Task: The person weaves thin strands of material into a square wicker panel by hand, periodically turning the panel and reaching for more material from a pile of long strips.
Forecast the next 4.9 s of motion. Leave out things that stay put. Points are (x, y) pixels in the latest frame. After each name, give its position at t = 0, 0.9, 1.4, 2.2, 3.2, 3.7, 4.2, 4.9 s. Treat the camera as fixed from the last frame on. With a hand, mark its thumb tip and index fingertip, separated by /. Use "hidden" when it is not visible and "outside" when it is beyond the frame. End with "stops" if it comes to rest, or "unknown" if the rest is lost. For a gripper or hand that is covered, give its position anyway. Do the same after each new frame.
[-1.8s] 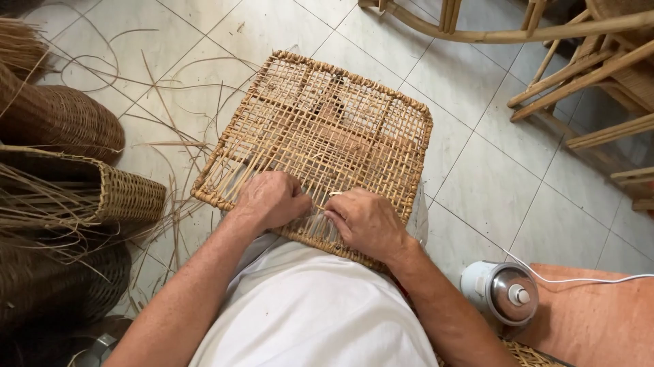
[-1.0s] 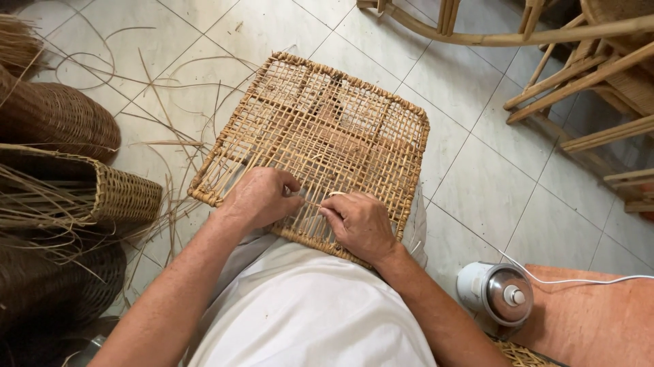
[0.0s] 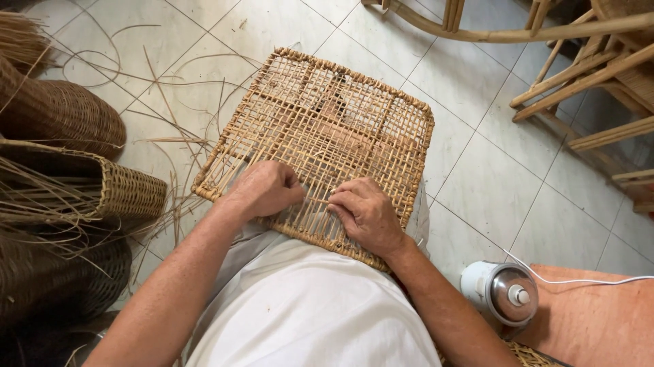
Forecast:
thin weaving strand: (317, 201) (316, 200) (314, 200) (310, 201) (306, 199) (303, 199) stops
left hand: (303, 196)/(292, 200) (282, 195)/(283, 201) (300, 192)/(290, 195) (292, 207)/(285, 208) (289, 201)/(278, 195) (286, 202)/(273, 204) (284, 204)/(271, 205) (275, 202)/(272, 191)

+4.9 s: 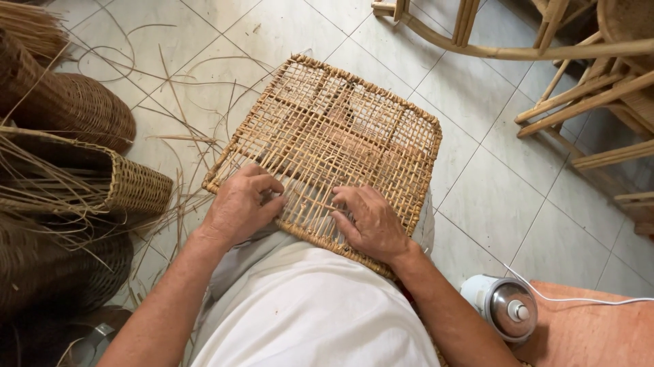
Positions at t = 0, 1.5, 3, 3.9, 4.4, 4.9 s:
left hand: (286, 202)/(283, 191) (283, 202)/(270, 195) (285, 186)/(277, 185) (268, 191)/(268, 185) (266, 190)/(261, 182) (268, 195)/(261, 189)

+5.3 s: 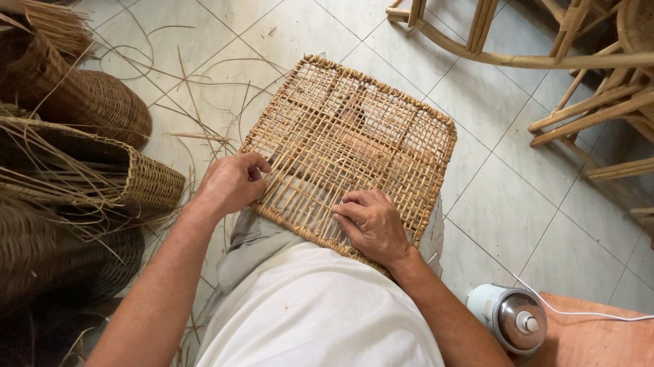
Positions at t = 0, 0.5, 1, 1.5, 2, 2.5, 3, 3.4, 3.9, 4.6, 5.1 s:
thin weaving strand: (305, 194) (304, 194) (290, 176) (301, 181) (312, 186) (322, 188) (329, 188) (332, 189) (316, 183) (321, 185) (325, 186)
left hand: (263, 187)/(269, 175) (271, 178)/(276, 177) (233, 141)/(233, 142) (260, 164)/(263, 156) (280, 174)/(282, 164) (294, 186)/(289, 188) (314, 173)/(309, 175) (329, 176)/(328, 169) (289, 167)/(278, 169) (284, 167)/(272, 169) (283, 165)/(270, 168)
right hand: (336, 216)/(336, 214) (336, 216)/(336, 214) (336, 213)/(340, 188) (349, 206)/(350, 191) (359, 201)/(354, 195) (345, 208)/(349, 197) (343, 201)/(349, 195) (343, 201)/(349, 191) (345, 195)/(350, 187) (364, 206)/(370, 186) (397, 205)/(400, 189)

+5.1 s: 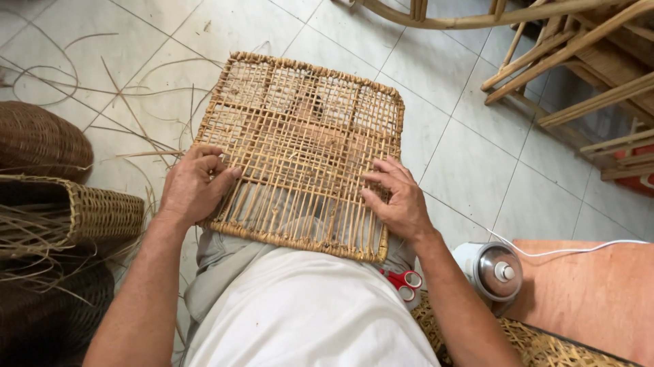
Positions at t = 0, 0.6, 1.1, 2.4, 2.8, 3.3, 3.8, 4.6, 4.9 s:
square wicker panel: (296, 153) (301, 154) (301, 154) (311, 164) (309, 170) (309, 164) stops
left hand: (238, 172)/(225, 178) (239, 168)/(225, 173) (232, 180)/(227, 178) (266, 206)/(257, 207) (249, 204)/(245, 203) outside (78, 243)/(69, 236) (60, 228)/(54, 228) (56, 243)/(52, 233)
right hand: (363, 192)/(363, 175) (351, 194)/(357, 178) (358, 178)/(375, 144) (323, 183)/(316, 176) (301, 208)/(295, 178) (305, 210)/(302, 175) (310, 214)/(303, 183) stops

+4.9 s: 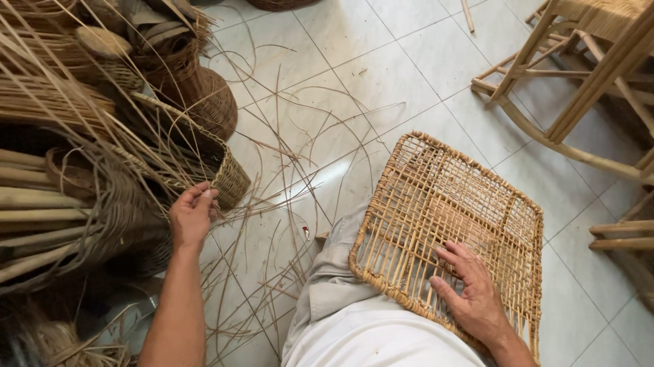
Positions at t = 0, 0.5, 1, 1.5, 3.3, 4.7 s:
square wicker panel: (451, 236) (454, 240) (466, 244) stops
long rattan strip: hidden hidden (197, 141) (208, 165) (570, 290) hidden
bunch of long rattan strips: (107, 117) (77, 115) (126, 86) (105, 91) hidden hidden
left hand: (209, 194)/(210, 185) (197, 202)/(197, 196) (275, 198)/(275, 195) (264, 201)/(272, 195) (333, 177)/(345, 141) (388, 191)/(394, 188)
right hand: (435, 280)/(436, 250) (431, 278)/(433, 246) (336, 264)/(318, 228) (297, 244)/(286, 249) (647, 350)/(634, 358) unknown

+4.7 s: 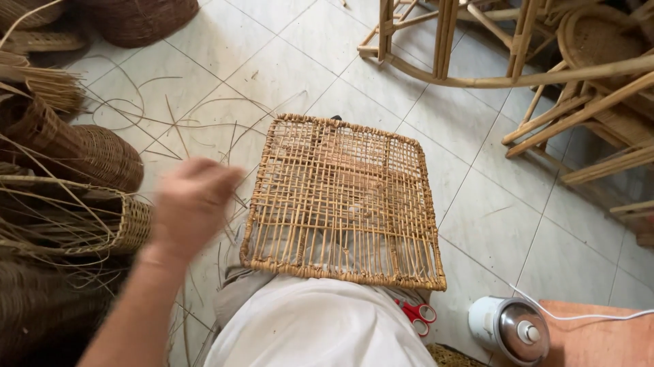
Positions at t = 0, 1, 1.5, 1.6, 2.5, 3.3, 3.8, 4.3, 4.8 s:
long rattan strip: hidden (337, 271) (331, 282) (329, 282) (332, 282) (323, 270) (330, 268) (353, 216) (575, 167)
left hand: (234, 178)/(238, 173) (293, 269)/(286, 259) (316, 281)/(315, 272) (311, 277)/(311, 271) (328, 291)/(327, 289) (314, 274)/(307, 260) (281, 246)/(291, 228) (275, 262)/(270, 237) (225, 249)/(222, 231)

